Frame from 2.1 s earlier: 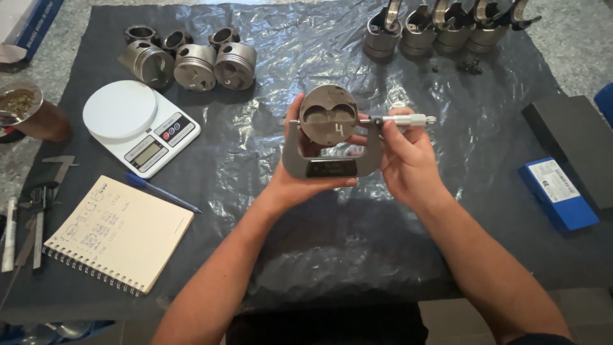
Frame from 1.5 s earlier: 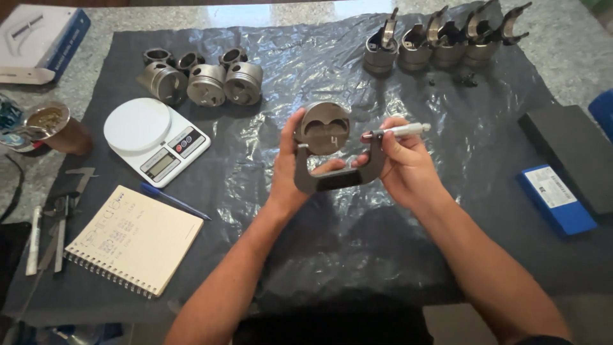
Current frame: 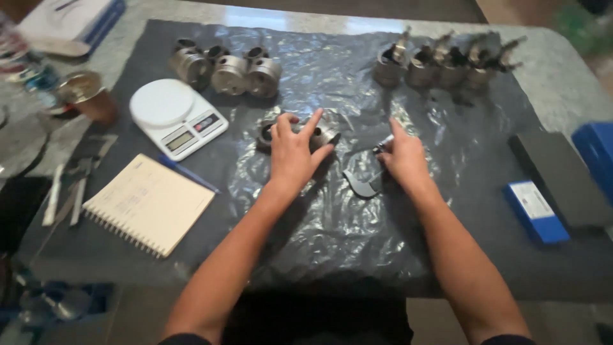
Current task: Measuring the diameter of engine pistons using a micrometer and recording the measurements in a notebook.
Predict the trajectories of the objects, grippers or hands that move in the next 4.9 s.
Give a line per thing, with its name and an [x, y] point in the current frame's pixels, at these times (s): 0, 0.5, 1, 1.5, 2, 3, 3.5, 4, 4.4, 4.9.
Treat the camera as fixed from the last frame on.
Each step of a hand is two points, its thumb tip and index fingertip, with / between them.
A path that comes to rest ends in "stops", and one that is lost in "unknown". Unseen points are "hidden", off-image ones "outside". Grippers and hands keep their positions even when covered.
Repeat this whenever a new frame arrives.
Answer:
gray outside micrometer: [376, 178] [324, 195] stops
blue ballpoint pen: [188, 173] [181, 172] [175, 170] [177, 154] [163, 132] [163, 134] [169, 135] [157, 137] [143, 160] [134, 173]
left hand: [329, 150]/[320, 112] [161, 174]/[119, 147] [137, 210]/[104, 189] [147, 218]/[131, 201] [146, 220]/[129, 202] [150, 219]/[110, 198] [153, 220]/[112, 198] [150, 220]/[109, 197] [146, 223]/[70, 191] [146, 223]/[59, 190]
right hand: [380, 158]/[390, 121] [280, 136]/[270, 120] [190, 182]/[195, 174] [190, 167]/[193, 160] [158, 154]/[159, 142] [158, 158]/[160, 142] [160, 160]/[166, 143] [144, 165]/[148, 149] [123, 175]/[122, 166] [117, 192]/[114, 181]

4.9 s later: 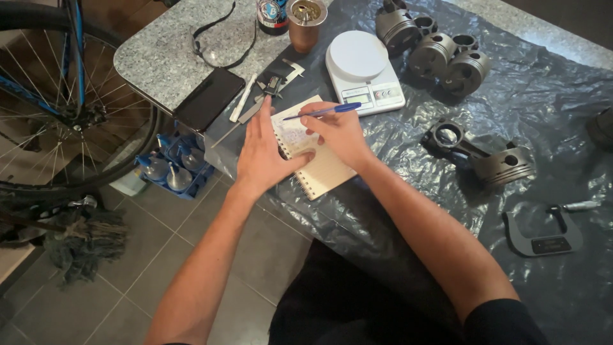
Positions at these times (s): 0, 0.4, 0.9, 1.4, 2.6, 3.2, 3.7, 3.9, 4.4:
blue ballpoint pen: [323, 112] [333, 105] [343, 101] [365, 98] [359, 106] [360, 106] [363, 107] stops
left hand: [313, 161]/[267, 99] [311, 160]/[268, 98] [313, 159]/[273, 98] [314, 160]/[279, 104] [312, 161]/[293, 130] [312, 160]/[293, 129] [313, 162]/[294, 130] [312, 161]/[294, 129] [313, 160]/[289, 114]
right hand: [303, 122]/[304, 111] [313, 117]/[314, 111] [324, 114]/[324, 109] [337, 111]/[342, 105] [330, 123]/[329, 118] [330, 124]/[329, 119] [333, 123]/[332, 118] stops

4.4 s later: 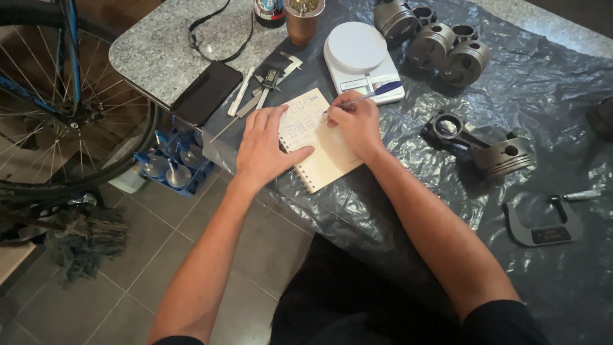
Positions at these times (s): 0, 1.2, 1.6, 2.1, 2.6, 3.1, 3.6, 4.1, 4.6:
metal piston with connecting rod marked 4: [494, 155] [494, 155] [494, 155] [494, 155] [501, 153] [508, 156] [515, 157] [517, 154] [543, 144]
gray outside micrometer: [555, 230] [555, 230] [555, 230] [555, 230] [531, 226] [546, 224] [557, 228] [549, 228] [562, 228]
blue ballpoint pen: [364, 97] [366, 94] [338, 125] [345, 124] stops
left hand: [311, 152]/[286, 107] [314, 149]/[283, 102] [315, 138]/[283, 97] [458, 167]/[458, 115] [499, 180]/[503, 131] [506, 179]/[512, 136] [523, 181]/[501, 144] [523, 172]/[499, 140] [540, 156]/[512, 126]
right hand: [331, 112]/[329, 110] [340, 111]/[346, 98] [358, 131]/[355, 133] [506, 164]/[499, 158] [540, 207]/[579, 189] [571, 206]/outside [584, 200]/[590, 192] [576, 204]/[579, 196] [598, 203]/[600, 196]

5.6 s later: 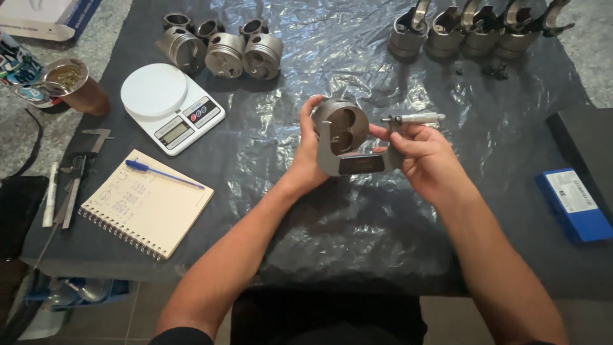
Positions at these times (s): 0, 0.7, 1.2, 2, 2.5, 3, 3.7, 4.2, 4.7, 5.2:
metal piston with connecting rod marked 4: [341, 126] [334, 120] [327, 118] [330, 113] [332, 110] [340, 108] [339, 105] [341, 108] [343, 104] [340, 102]
gray outside micrometer: [369, 162] [347, 158] [338, 158] [335, 153] [335, 149] [349, 143] stops
left hand: [360, 157]/[319, 100] [344, 137]/[296, 92] [352, 139]/[301, 95] [355, 132]/[301, 89] [352, 143]/[302, 81] [359, 163]/[308, 85] [357, 160]/[303, 84] [360, 157]/[306, 89] stops
right hand: [392, 135]/[385, 126] [369, 133]/[367, 127] [363, 132]/[362, 126] [369, 133]/[364, 121] [370, 131]/[366, 119] [388, 122]/[383, 115] [384, 122]/[384, 111] [432, 101]/[402, 112] [436, 106]/[428, 105] [434, 105]/[424, 102]

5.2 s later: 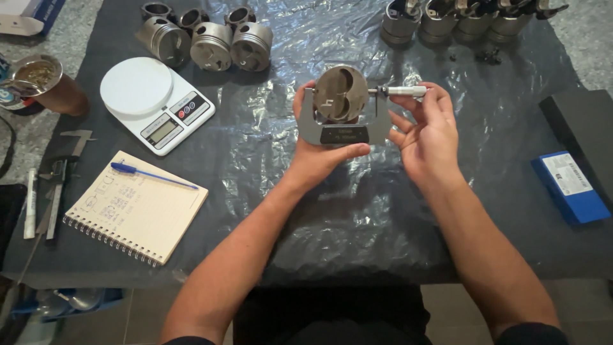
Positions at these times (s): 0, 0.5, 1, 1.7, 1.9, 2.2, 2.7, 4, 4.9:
metal piston with connecting rod marked 4: [341, 93] [341, 90] [341, 90] [337, 93] [334, 88] [330, 85] [337, 86] stops
left hand: [365, 150]/[306, 79] [365, 149]/[306, 77] [366, 152]/[308, 80] [365, 149]/[300, 77] [368, 150]/[298, 78] [364, 147]/[296, 74] [369, 150]/[300, 75] [378, 152]/[313, 76] [370, 148]/[298, 75]

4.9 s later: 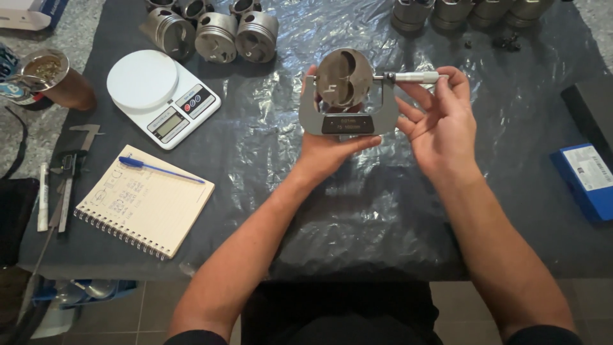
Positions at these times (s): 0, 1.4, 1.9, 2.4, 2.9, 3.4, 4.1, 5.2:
right hand: [448, 80]/[443, 77] [449, 76]/[443, 83] [446, 75]/[441, 83] [447, 73]/[440, 84] [460, 62]/[441, 99] [446, 80]/[437, 86] [441, 77]/[435, 79] [443, 72]/[434, 80]

